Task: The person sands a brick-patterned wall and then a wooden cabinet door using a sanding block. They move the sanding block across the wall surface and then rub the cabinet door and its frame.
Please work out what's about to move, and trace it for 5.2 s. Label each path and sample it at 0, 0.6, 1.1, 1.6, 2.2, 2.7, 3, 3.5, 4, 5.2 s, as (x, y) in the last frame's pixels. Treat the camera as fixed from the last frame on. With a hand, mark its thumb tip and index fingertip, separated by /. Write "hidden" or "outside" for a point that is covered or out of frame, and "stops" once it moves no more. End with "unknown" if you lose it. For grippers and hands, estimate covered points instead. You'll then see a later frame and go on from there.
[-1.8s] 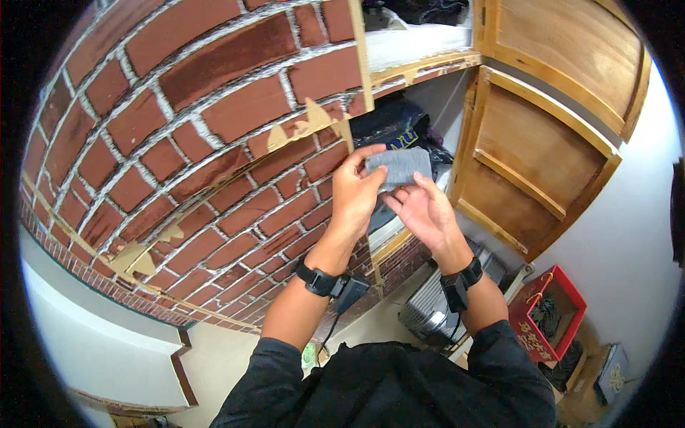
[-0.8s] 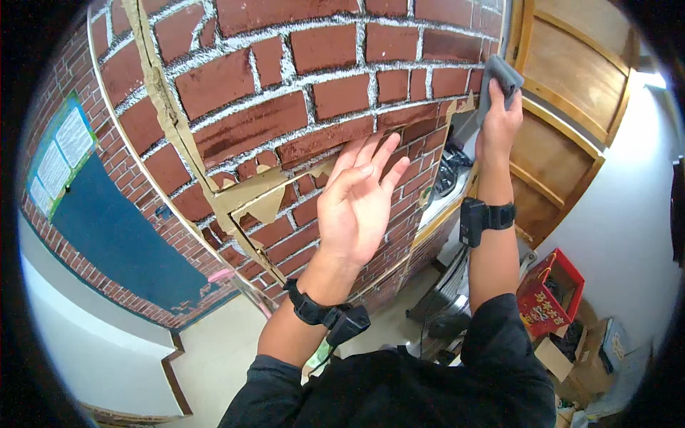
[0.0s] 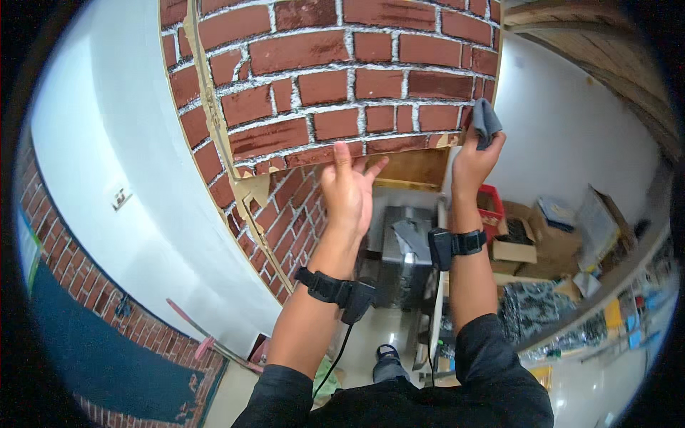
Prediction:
folded gray cloth (sanding pad): (485, 121) (511, 229) (543, 249) (447, 200) (363, 143) (266, 134) (242, 46) (524, 170) (551, 97) (277, 75)
brick-patterned wooden cabinet door: (359, 66) (391, 37) (399, 20) (429, 32) (427, 34) (417, 26) (422, 25) (408, 16) (397, 6) (415, 6)
left hand: (333, 142)/(354, 140) (281, 167)/(323, 146) (282, 168)/(333, 159) (251, 161)/(321, 143) (241, 156)/(304, 135) (245, 156)/(308, 136) (243, 158)/(303, 140) (238, 156)/(307, 140) (250, 152)/(298, 137) (253, 154)/(304, 136)
right hand: (473, 122)/(484, 117) (502, 246)/(533, 236) (547, 275)/(569, 253) (480, 240)/(477, 193) (397, 176)/(380, 141) (290, 157)/(268, 124) (241, 86)/(215, 59) (520, 197)/(534, 160) (538, 126)/(560, 85) (288, 132)/(252, 79)

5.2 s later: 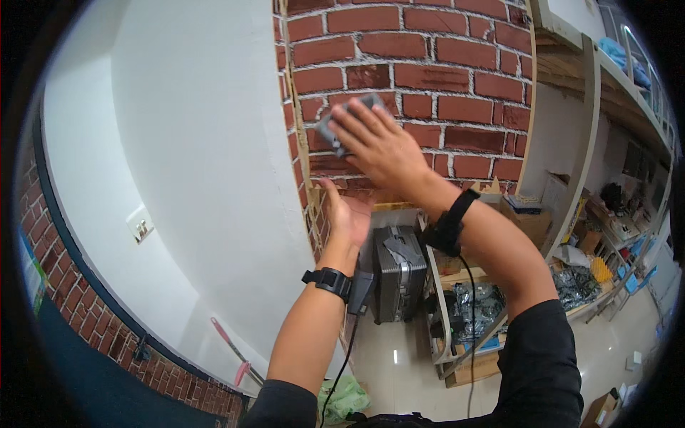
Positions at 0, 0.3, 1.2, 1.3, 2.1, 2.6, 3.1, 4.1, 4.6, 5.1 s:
folded gray cloth (sanding pad): (346, 122) (332, 120) (338, 151) (365, 165) (436, 157) (479, 115) (456, 154) (471, 215) (496, 173) (473, 67)
brick-patterned wooden cabinet door: (412, 70) (413, 70) (402, 65) (400, 66) (391, 68) (388, 65) (376, 67) (380, 84) (377, 74) (376, 69)
left hand: (319, 176)/(347, 165) (322, 176)/(350, 168) (320, 177)/(340, 163) (319, 177)/(343, 166) (312, 176)/(330, 164) (313, 177)/(331, 165) (309, 180)/(325, 167) (353, 172)/(361, 166) (361, 164)/(364, 154) (357, 163)/(370, 152)
right hand: (351, 159)/(330, 123) (329, 158)/(314, 118) (343, 186)/(324, 156) (367, 200)/(353, 168) (409, 183)/(440, 148) (461, 125)/(485, 110) (453, 166)/(461, 151) (469, 208)/(465, 207) (494, 157)/(498, 148) (473, 69)/(477, 53)

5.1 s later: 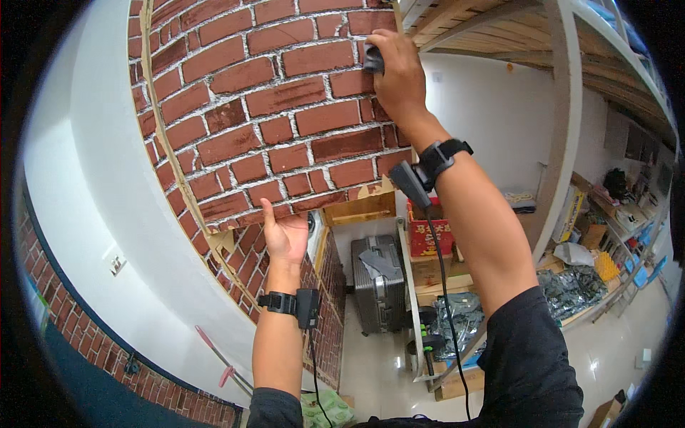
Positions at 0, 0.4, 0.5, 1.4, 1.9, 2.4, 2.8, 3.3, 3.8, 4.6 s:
folded gray cloth (sanding pad): (374, 58) (366, 119) (377, 119) (379, 117) (382, 118) (391, 123) (300, 198) (306, 191) (262, 212) (288, 177)
brick-patterned wooden cabinet door: (270, 91) (266, 94) (264, 99) (266, 111) (267, 114) (274, 124) (276, 118) (276, 114) (278, 100) (276, 88)
left hand: (259, 199)/(279, 182) (256, 197)/(274, 180) (254, 196)/(271, 179) (257, 197)/(270, 180) (259, 198)/(275, 181) (260, 196)/(279, 179) (255, 197)/(283, 174) (247, 201)/(278, 173) (238, 221)/(278, 183) (218, 217)/(249, 185)
right hand: (378, 60)/(371, 38) (356, 124)/(368, 93) (367, 120)/(381, 95) (367, 119)/(382, 93) (372, 120)/(386, 93) (379, 127)/(396, 98) (300, 196)/(290, 164) (304, 201)/(287, 165) (266, 217)/(250, 199) (301, 176)/(286, 153)

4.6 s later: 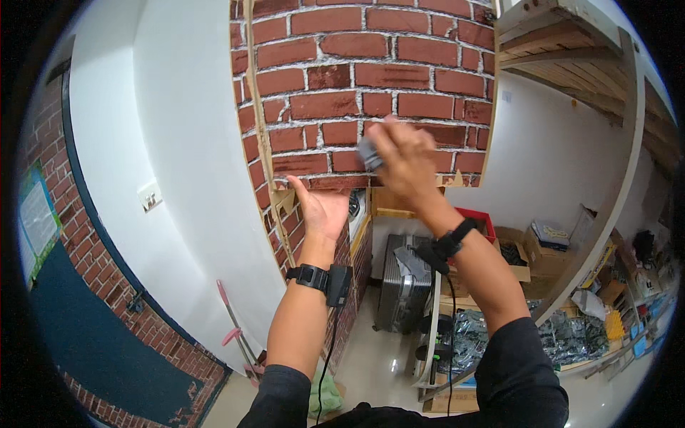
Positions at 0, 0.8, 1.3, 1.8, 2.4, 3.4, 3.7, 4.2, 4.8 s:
folded gray cloth (sanding pad): (370, 153) (447, 29) (442, 84) (356, 54) (262, 43) (252, 35) (247, 51) outside outside
brick-patterned wooden cabinet door: (372, 66) (367, 62) (364, 60) (359, 59) (363, 75) (368, 60) (362, 62) (366, 57) (363, 56)
right hand: (382, 155)/(376, 130) (445, 35)/(461, 8) (443, 96)/(444, 75) (348, 74)/(365, 36) (265, 66)/(264, 23) (267, 49)/(253, 17) (269, 50)/(248, 29) outside outside

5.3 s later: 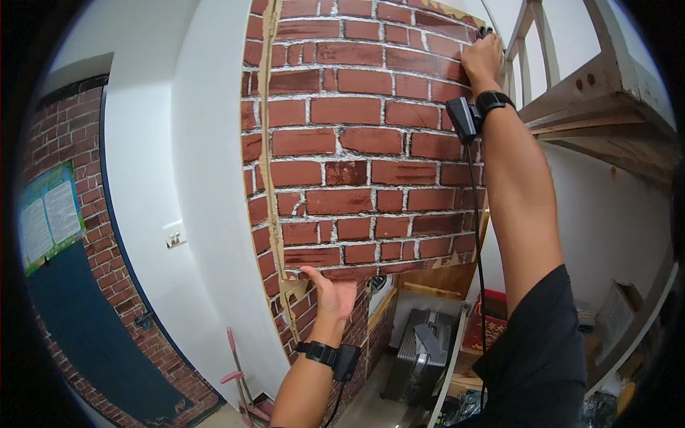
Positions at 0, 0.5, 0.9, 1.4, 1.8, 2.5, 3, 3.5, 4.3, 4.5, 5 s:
folded gray cloth (sanding pad): (484, 33) (368, 35) (266, 118) (456, 58) (287, 129) (447, 149) (449, 214) (347, 249) (462, 305) (380, 318) (314, 288)
brick-patterned wooden cabinet door: (383, 141) (371, 142) (381, 143) (376, 142) (370, 148) (372, 147) (368, 150) (371, 154) (385, 179) (387, 183) (393, 167)
left hand: (298, 264)/(331, 240) (296, 264)/(324, 235) (290, 266)/(323, 240) (291, 264)/(323, 235) (290, 261)/(325, 236) (287, 260)/(317, 232) (289, 257)/(321, 233) (288, 260)/(326, 234) (289, 260)/(322, 243) (303, 264)/(325, 267) (283, 287)/(297, 265)
right hand: (472, 41)/(489, 31) (372, 53)/(383, 26) (273, 148)/(271, 97) (430, 63)/(469, 46) (282, 165)/(302, 108) (424, 158)/(460, 144) (433, 214)/(460, 205) (356, 269)/(353, 244) (470, 297)/(472, 287) (387, 312)/(380, 301) (317, 277)/(311, 273)

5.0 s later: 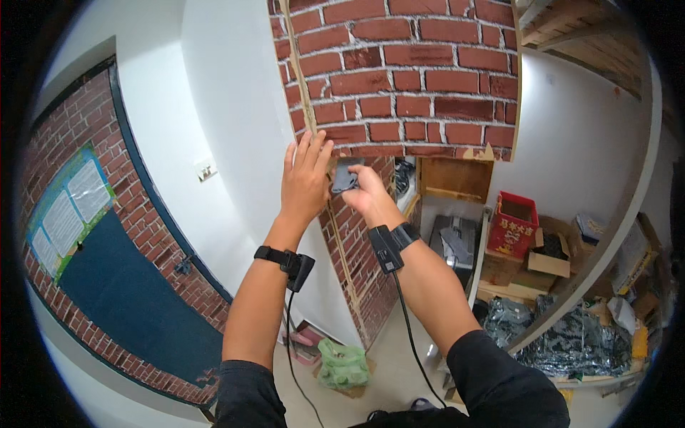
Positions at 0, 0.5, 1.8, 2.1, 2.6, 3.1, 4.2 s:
folded gray cloth (sanding pad): (345, 177) (343, 170) (498, 164) (518, 175) (596, 189) (548, 49) (120, 9)
brick-patterned wooden cabinet door: (401, 59) (399, 59) (403, 42) (421, 46) (417, 34) (421, 18) (205, 67)
left hand: (318, 170)/(330, 145) (323, 168)/(334, 136) (405, 170)/(425, 138) (473, 173)/(505, 159) (461, 207)/(491, 188) (456, 257)/(469, 264) (329, 293)/(265, 254)
right hand: (346, 166)/(341, 163) (345, 159)/(339, 155) (498, 169)/(503, 154) (510, 189)/(519, 168) (591, 214)/(611, 165) (567, 88)/outside (191, 4)/(128, 11)

